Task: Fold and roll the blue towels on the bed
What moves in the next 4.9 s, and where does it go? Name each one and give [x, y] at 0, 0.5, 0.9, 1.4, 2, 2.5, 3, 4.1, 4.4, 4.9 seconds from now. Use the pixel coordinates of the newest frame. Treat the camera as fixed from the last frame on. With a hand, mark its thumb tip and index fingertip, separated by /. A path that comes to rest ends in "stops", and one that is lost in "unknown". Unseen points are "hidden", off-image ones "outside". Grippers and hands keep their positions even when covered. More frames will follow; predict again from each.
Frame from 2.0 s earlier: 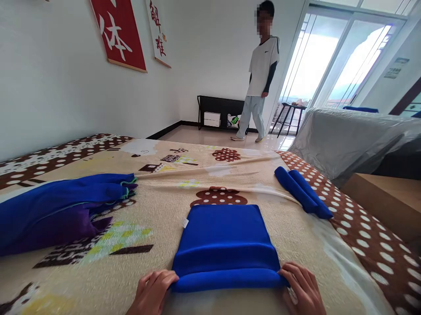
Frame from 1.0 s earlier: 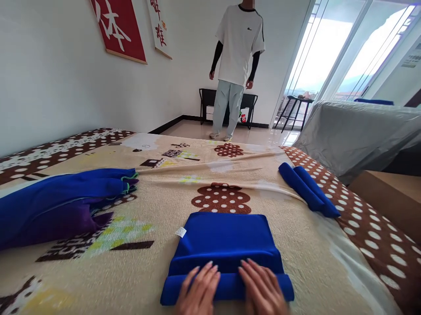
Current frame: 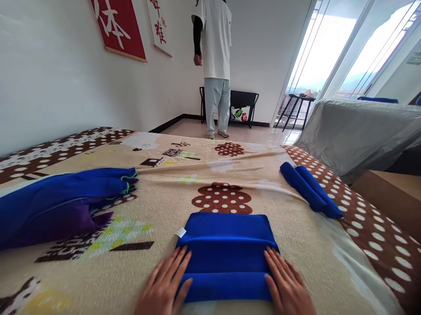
blue towel: [228, 257] [227, 256] [226, 264] [225, 254] [227, 254] [226, 255] [226, 253] [225, 249] [224, 261] [224, 259]
left hand: [192, 280]/[194, 253] [168, 295]/[186, 276] [163, 291]/[181, 273] [209, 282]/[213, 259] [206, 277]/[210, 257] [191, 228]/[193, 226] [193, 221]/[197, 212] [171, 273]/[188, 259] [172, 276]/[189, 257] [183, 281]/[194, 258]
right hand: [264, 276]/[263, 252] [287, 292]/[277, 274] [288, 288]/[282, 276] [249, 280]/[249, 255] [259, 271]/[258, 251] [264, 225]/[264, 227] [262, 223]/[259, 214] [277, 273]/[271, 257] [278, 271]/[267, 255] [272, 276]/[265, 253]

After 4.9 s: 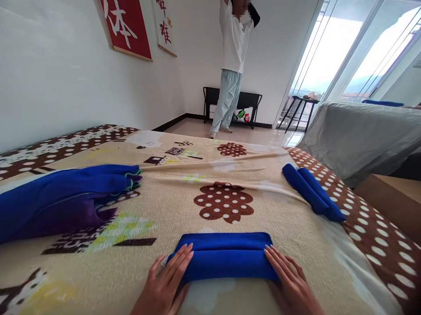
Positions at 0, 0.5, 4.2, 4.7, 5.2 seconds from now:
blue towel: [226, 257] [225, 265] [314, 188] stops
left hand: [185, 277]/[197, 255] [172, 275]/[188, 254] unknown

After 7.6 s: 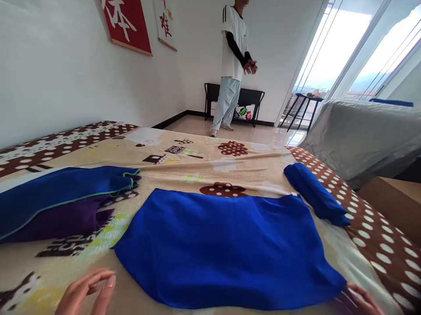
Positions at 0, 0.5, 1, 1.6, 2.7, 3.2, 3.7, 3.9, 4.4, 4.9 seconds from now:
blue towel: hidden [233, 249] [230, 258] [228, 251] hidden [220, 248] stops

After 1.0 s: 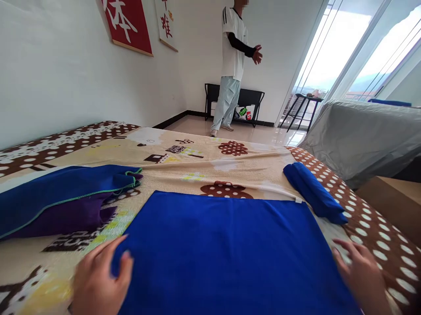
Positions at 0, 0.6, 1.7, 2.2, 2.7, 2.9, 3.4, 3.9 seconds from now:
blue towel: [230, 254] [228, 249] hidden [220, 246] stops
left hand: [132, 250]/[135, 229] [159, 193]/[155, 188] unknown
right hand: [332, 247]/[332, 240] [295, 204]/[297, 201] unknown

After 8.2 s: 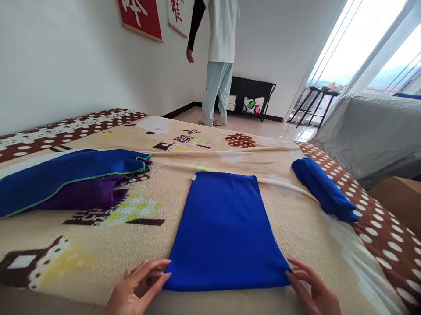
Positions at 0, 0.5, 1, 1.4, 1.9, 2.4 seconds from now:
blue towel: [226, 230] [226, 235] [225, 240] [224, 235] [226, 224] [226, 224]

